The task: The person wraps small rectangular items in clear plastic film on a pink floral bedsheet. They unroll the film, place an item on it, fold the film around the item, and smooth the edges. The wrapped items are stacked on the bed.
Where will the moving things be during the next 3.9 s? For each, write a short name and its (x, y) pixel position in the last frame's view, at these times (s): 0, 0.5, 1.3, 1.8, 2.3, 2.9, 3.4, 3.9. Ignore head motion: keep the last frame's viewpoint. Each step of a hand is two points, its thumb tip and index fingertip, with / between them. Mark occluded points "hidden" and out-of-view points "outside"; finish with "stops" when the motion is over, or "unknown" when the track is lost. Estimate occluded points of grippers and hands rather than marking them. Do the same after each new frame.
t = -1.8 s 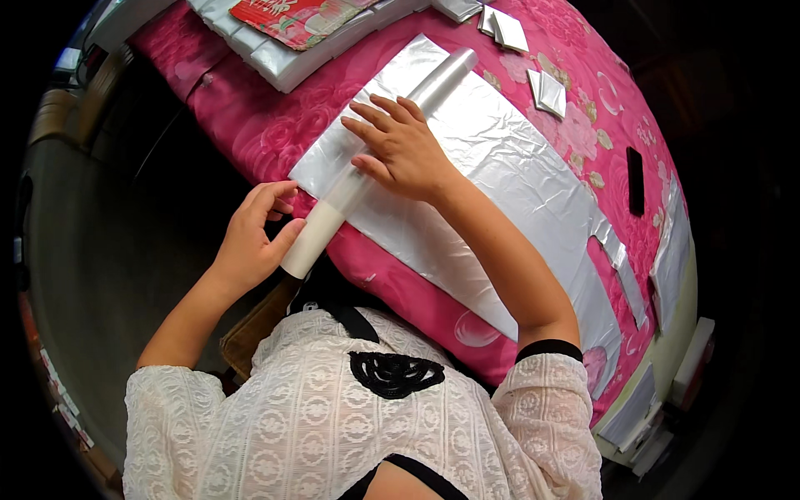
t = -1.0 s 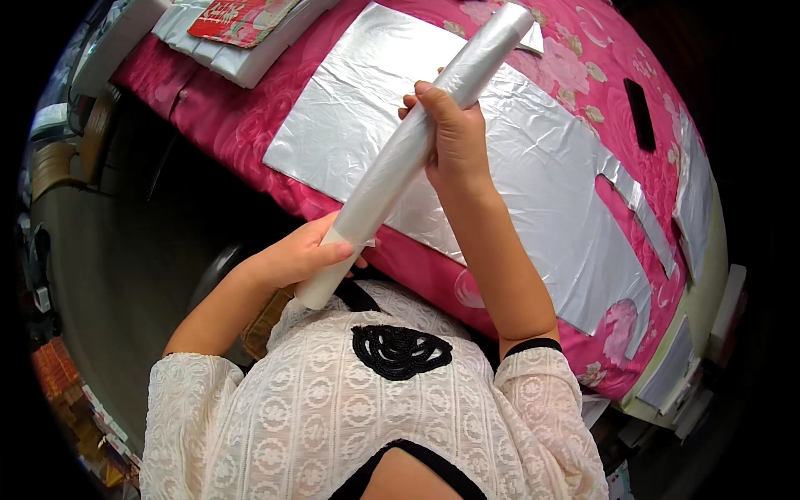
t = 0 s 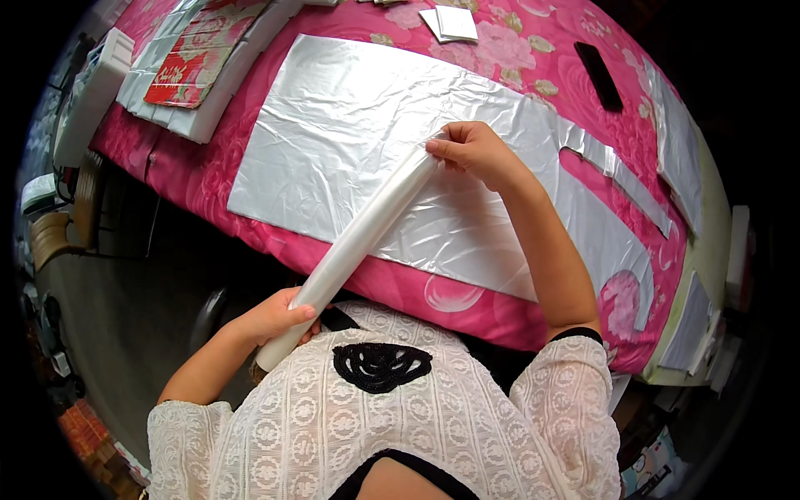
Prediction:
white plastic tube: (346, 250) (323, 312) (419, 204) (413, 209) (444, 76) (435, 93) stops
translucent white plastic apron: (369, 221) (481, 172) (444, 160) (421, 164) (414, 179) (407, 237) (431, 197) hidden
left hand: (312, 309)/(330, 310) (268, 353)/(284, 353) (396, 303)/(423, 242) (420, 315)/(432, 253) (393, 306)/(416, 263) (385, 279)/(399, 240) (393, 206)/(409, 176) unknown
right hand: (426, 143)/(433, 154) (570, 110)/(567, 113) (478, 92)/(480, 93) (445, 226)/(434, 188) (465, 94)/(462, 65) (435, 218)/(415, 194) (440, 196)/(435, 189) (439, 178)/(451, 148)

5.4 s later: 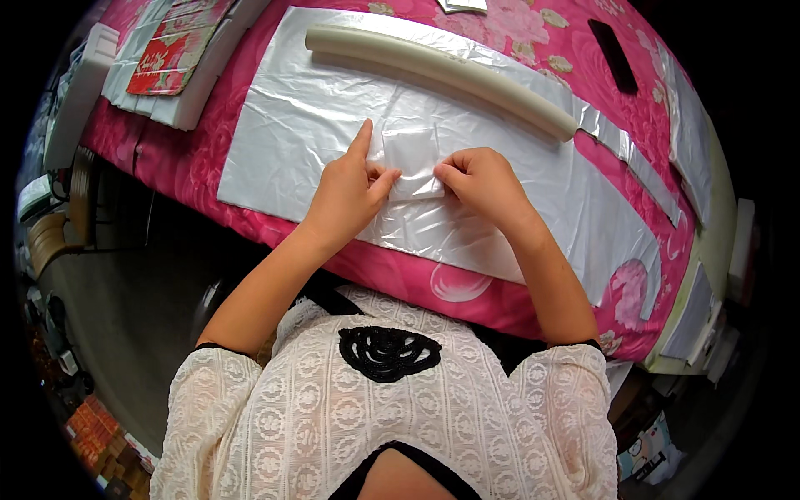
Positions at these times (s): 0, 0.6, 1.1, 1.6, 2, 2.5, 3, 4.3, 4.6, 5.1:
white plastic tube: (446, 70) (446, 70) (446, 70) (446, 70) (446, 70) (431, 63) (487, 176) (533, 209) (539, 214) (539, 217)
translucent white plastic apron: (411, 164) (417, 164) (414, 165) (315, 267) (449, 4) outside stops
translucent white plastic apron: (431, 152) (431, 152) (431, 152) (431, 152) (431, 152) (431, 152) (431, 152) (488, 166) (468, 158) (489, 163)
left hand: (395, 174)/(375, 130) (444, 214)/(417, 125) (382, 224)/(375, 180) (317, 282)/(321, 277) (319, 264)/(319, 235) (325, 264)/(328, 236) (464, 222)/(482, 154) (331, 119)/(331, 126) (263, 95)/(265, 79) (504, 214)/(526, 172)
right hand: (441, 168)/(445, 179) (442, 169)/(448, 186) (409, 175)/(410, 126) (305, 284)/(291, 258) (462, 15)/(462, 17) (477, 64)/(488, 47) (517, 230)/(531, 191) (474, 312)/(498, 315) (488, 312)/(494, 317) (487, 316)/(499, 322)

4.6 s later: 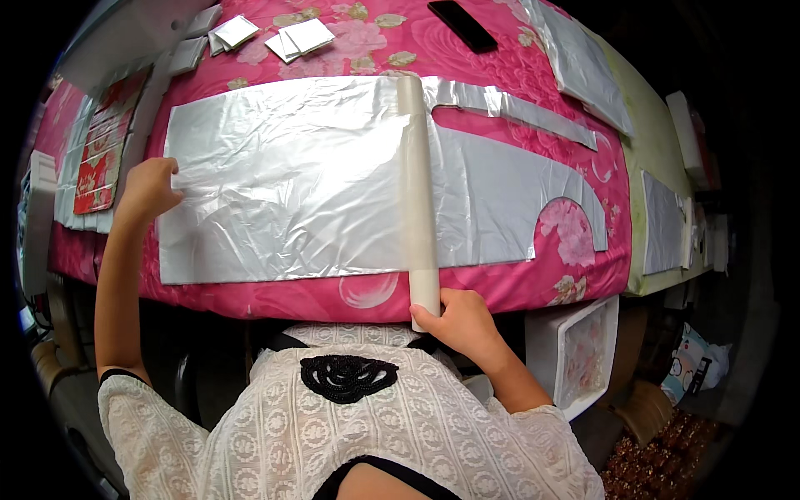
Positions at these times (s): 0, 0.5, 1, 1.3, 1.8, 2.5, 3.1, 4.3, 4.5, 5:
white plastic tube: (419, 200) (423, 203) (422, 200) (422, 200) (422, 200) (422, 200) (401, 208) (182, 228) (173, 232) (244, 213)
translucent white plastic apron: (356, 179) (350, 180) (337, 181) (337, 182) (337, 176) (335, 180) (309, 179) (230, 173) (251, 167) (289, 164)
left hand: (174, 187)/(173, 174) (398, 214)/(402, 168) (397, 219)/(397, 169) (395, 221)/(396, 170) (415, 169)/(390, 106) (229, 181)/(215, 164) (136, 241)/(129, 234) (223, 321)/(209, 286) (171, 345)/(234, 299) (232, 287)/(258, 267)
right hand: (414, 307)/(428, 311) (415, 311)/(438, 313) (442, 86)/(428, 87) (558, 90)/(543, 80) (436, 155)/(474, 60) (625, 108)/(599, 105) (401, 231)/(391, 176) (168, 203)/(191, 135) (151, 178)/(164, 150) (213, 215)/(234, 188)

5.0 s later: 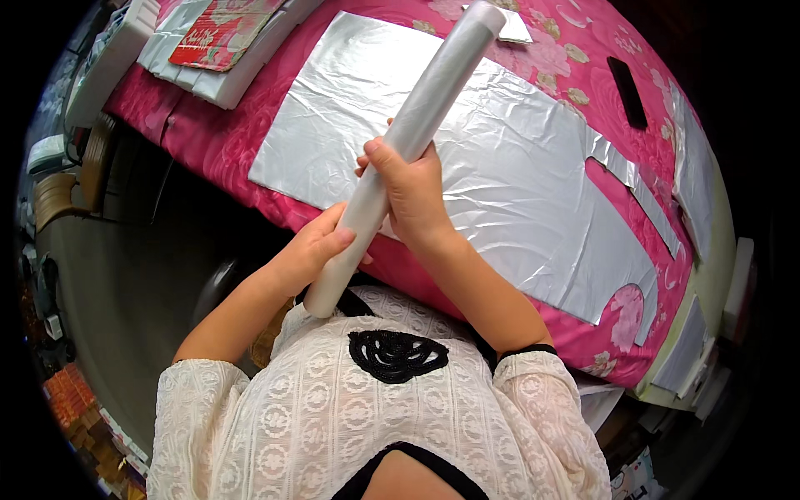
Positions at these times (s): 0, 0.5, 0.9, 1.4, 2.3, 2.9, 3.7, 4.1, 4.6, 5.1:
white plastic tube: (398, 156) (360, 218) (361, 218) (353, 254) (457, 196) (458, 197) (497, 81) stops
translucent white plastic apron: (416, 125) (383, 190) (384, 192) (462, 167) (475, 161) (470, 161) (445, 229) (456, 243) (473, 156) (476, 146)
left hand: (353, 225)/(371, 213) (329, 274)/(343, 272) (332, 282)/(344, 273) (311, 301)/(323, 298) (421, 269)/(457, 227) (430, 307)/(457, 252) (402, 283)/(418, 271) (410, 280)/(452, 209) (447, 173)/(450, 140) (458, 229)/(469, 170)
right hand: (370, 142)/(390, 125) (496, 106)/(491, 103) (450, 108)/(448, 113) (551, 102)/(549, 104) (518, 96)/(515, 97) (488, 220)/(484, 184) (480, 221)/(456, 188) (461, 223)/(453, 201) (480, 190)/(476, 184) (489, 169)/(510, 146)

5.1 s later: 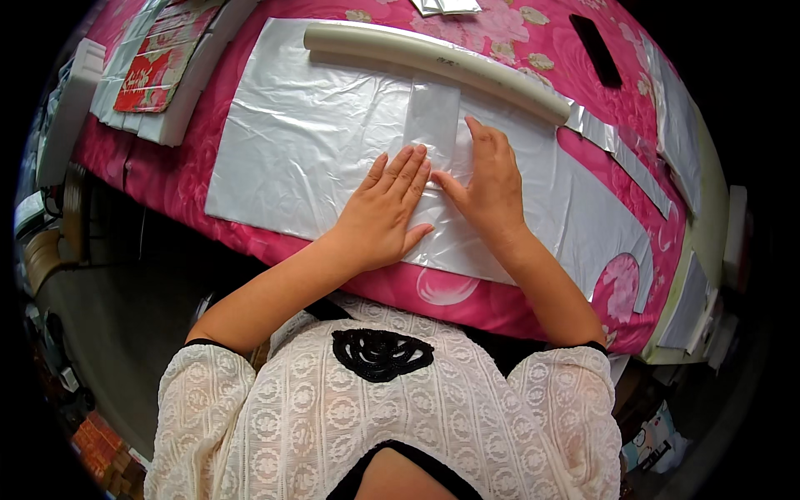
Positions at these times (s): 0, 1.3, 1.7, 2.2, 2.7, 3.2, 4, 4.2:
white plastic tube: (441, 60) (441, 60) (441, 60) (441, 60) (441, 60) (441, 60) (428, 72) (473, 142)
translucent white plastic apron: (429, 135) (419, 170) (419, 170) (419, 169) (396, 185) (328, 256) outside outside
left hand: (425, 225)/(426, 161) (403, 183)/(391, 146) (416, 183)/(413, 116) (444, 219)/(422, 133) (323, 274)/(333, 285) (310, 286)/(309, 258) (335, 263)/(349, 224) (429, 235)/(447, 173)
right hand: (447, 157)/(467, 128) (441, 176)/(444, 187) (441, 172)/(447, 192) (445, 191)/(455, 189) (353, 201)/(365, 140) (340, 236)/(346, 231) (496, 113)/(504, 80) (491, 225)/(506, 192)

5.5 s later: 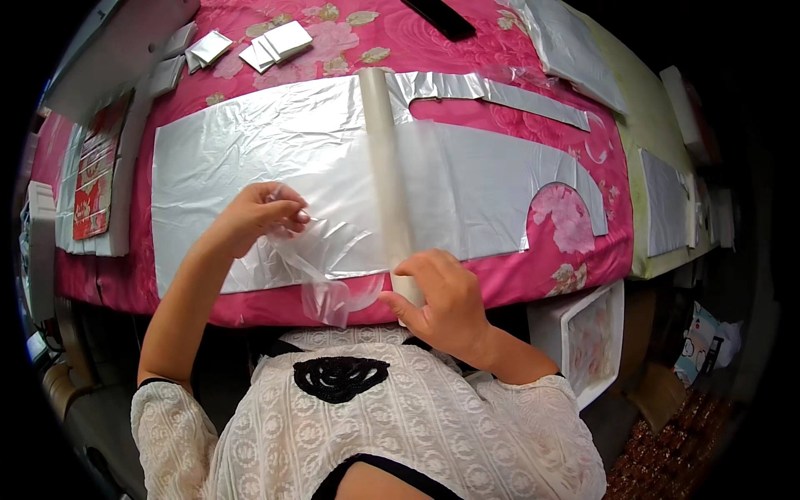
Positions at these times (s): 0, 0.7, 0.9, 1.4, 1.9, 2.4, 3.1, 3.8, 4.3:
white plastic tube: (390, 190) (398, 192) (402, 193) (397, 192) (397, 192) (397, 192) (397, 192) (200, 222) (232, 217)
translucent white plastic apron: (344, 187) (307, 188) (314, 185) (319, 179) (311, 177) (278, 192) (211, 216) (178, 215) (187, 208)
left hand: (298, 205)/(300, 208) (326, 211)/(340, 171) (385, 224)/(379, 178) (382, 227)/(375, 179) (385, 232)/(375, 183) (389, 220)/(376, 178) (182, 251)/(177, 216) (212, 322)/(165, 299) (202, 343)/(216, 292)
right hand: (383, 302)/(406, 272) (401, 302)/(422, 302) (406, 305)/(425, 302) (403, 81)/(389, 92) (271, 39)/(283, 18) (236, 259)/(210, 209) (230, 351)/(204, 334) (152, 245)/(141, 224) (139, 180)/(152, 158)

